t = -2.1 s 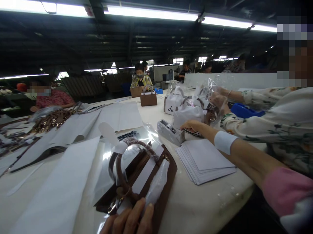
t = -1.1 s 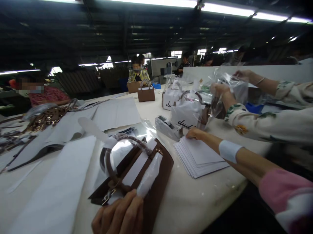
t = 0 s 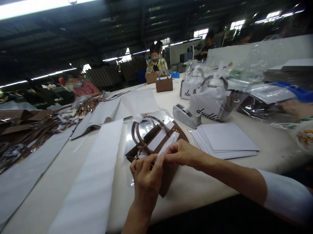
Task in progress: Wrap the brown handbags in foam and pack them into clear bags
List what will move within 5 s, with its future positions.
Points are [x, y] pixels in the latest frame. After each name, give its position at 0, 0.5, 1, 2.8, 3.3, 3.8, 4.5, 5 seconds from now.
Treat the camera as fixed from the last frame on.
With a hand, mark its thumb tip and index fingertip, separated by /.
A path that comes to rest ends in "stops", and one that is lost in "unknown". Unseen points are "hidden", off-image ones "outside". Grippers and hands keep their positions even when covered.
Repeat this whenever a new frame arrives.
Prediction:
brown handbag: [157, 148] [155, 150] [153, 151] [180, 149] [183, 143] [187, 134] [165, 167] [155, 159]
white foam sheet: [95, 172] [95, 172] [95, 172] [94, 174] [89, 159] [147, 140] [143, 131] [143, 131]
piece of clear tape: [163, 157] [167, 155] [162, 147] hidden hidden hidden hidden hidden
left hand: [159, 163]/[163, 154] [159, 161]/[163, 153] [159, 161]/[161, 152] outside/[95, 229] [24, 210]/[48, 203] [183, 194]/[183, 190] [179, 205]/[182, 200] unknown
right hand: [165, 159]/[168, 163] [170, 159]/[172, 148] [167, 151]/[163, 145] [164, 130]/[173, 119] unknown

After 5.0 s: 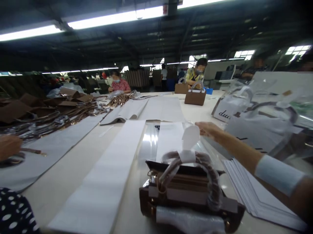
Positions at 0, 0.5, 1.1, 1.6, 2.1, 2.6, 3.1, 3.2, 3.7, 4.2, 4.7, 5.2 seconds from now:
brown handbag: [190, 198] [190, 198] [190, 198] [190, 198] [190, 198] [190, 198] [190, 198] [190, 198] [190, 192] [180, 181] [182, 181] [185, 181]
white foam sheet: [171, 140] [172, 137] [165, 118] [167, 114] [159, 106] [174, 117] [177, 147] [180, 151] [185, 170] [182, 197] [184, 176] [180, 141]
right hand: [194, 122]/[195, 126] [174, 118]/[175, 119] [167, 119]/[163, 123] unknown

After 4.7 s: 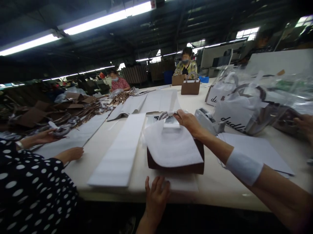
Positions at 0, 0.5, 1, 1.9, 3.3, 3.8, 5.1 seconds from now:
brown handbag: [175, 153] [177, 153] [183, 162] [182, 159] [182, 159] [184, 158] hidden
white foam sheet: [172, 144] [170, 122] [190, 172] [178, 165] [187, 150] [187, 153] hidden
left hand: [167, 189]/[170, 184] [167, 176]/[171, 177] [174, 165]/[176, 166] [194, 143]/[192, 144] [194, 157]/[198, 154] [199, 178]/[200, 161] unknown
right hand: [173, 116]/[176, 116] [171, 115]/[174, 117] [177, 124]/[177, 123] [197, 185]/[186, 170] [200, 153]/[203, 153] [203, 148]/[199, 141] [225, 125]/[227, 128]

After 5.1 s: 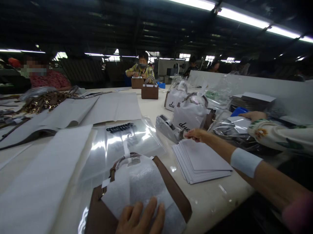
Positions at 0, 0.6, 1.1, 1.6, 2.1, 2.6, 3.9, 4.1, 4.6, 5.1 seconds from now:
brown handbag: hidden [136, 219] [131, 215] [133, 215] [134, 217] [138, 218] [138, 225] [137, 230] outside outside
white foam sheet: hidden [139, 203] [137, 200] [142, 202] [142, 203] [134, 176] [132, 183] [127, 191] outside outside
piece of clear tape: [183, 135] [168, 201] [163, 212] [175, 224] hidden hidden hidden hidden hidden hidden
right hand: [184, 135]/[186, 138] [171, 200]/[171, 207] [165, 215]/[168, 211] [185, 228]/outside [157, 184]/[149, 180] [133, 197]/[127, 181] [141, 199]/[131, 182] [126, 206]/[119, 175] [109, 225]/[92, 214] [116, 219]/[101, 203]

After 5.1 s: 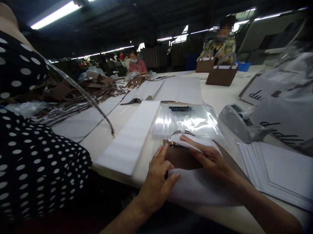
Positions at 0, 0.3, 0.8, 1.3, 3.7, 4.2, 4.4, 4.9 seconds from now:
brown handbag: [203, 169] [201, 166] [198, 159] [198, 162] hidden hidden hidden [195, 165]
white foam sheet: [201, 175] [200, 160] [196, 154] [196, 159] hidden hidden hidden [195, 163]
piece of clear tape: hidden hidden hidden hidden [258, 122] [265, 135] [257, 137] [224, 144]
left hand: [177, 177]/[174, 178] [178, 166]/[174, 166] [174, 161]/[171, 152] [169, 156]/[165, 145] unknown
right hand: [192, 153]/[182, 141] [192, 167]/[178, 155] [189, 174]/[172, 167] [185, 181]/[172, 169] [266, 119]/[269, 121] [272, 132]/[272, 136] unknown

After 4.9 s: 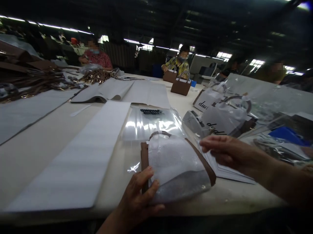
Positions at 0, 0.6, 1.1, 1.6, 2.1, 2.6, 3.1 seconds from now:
brown handbag: [176, 169] [171, 166] [167, 166] [171, 167] [174, 168] [176, 166] [175, 166]
white foam sheet: [176, 168] [171, 164] [168, 163] [172, 166] [175, 166] stops
piece of clear tape: [199, 145] [160, 183] [160, 184] [161, 190] [165, 191] [163, 184] [164, 184]
left hand: [160, 203]/[159, 184] [160, 206]/[156, 185] [160, 205]/[153, 175] [161, 207]/[159, 178] [161, 204]/[160, 178] [162, 205]/[161, 179] [160, 206]/[162, 181]
right hand: [203, 143]/[204, 148] [161, 177]/[163, 189] [160, 178]/[162, 189] [166, 205]/[165, 218] [177, 202]/[169, 194] [172, 184]/[168, 186] [169, 203]/[163, 188]

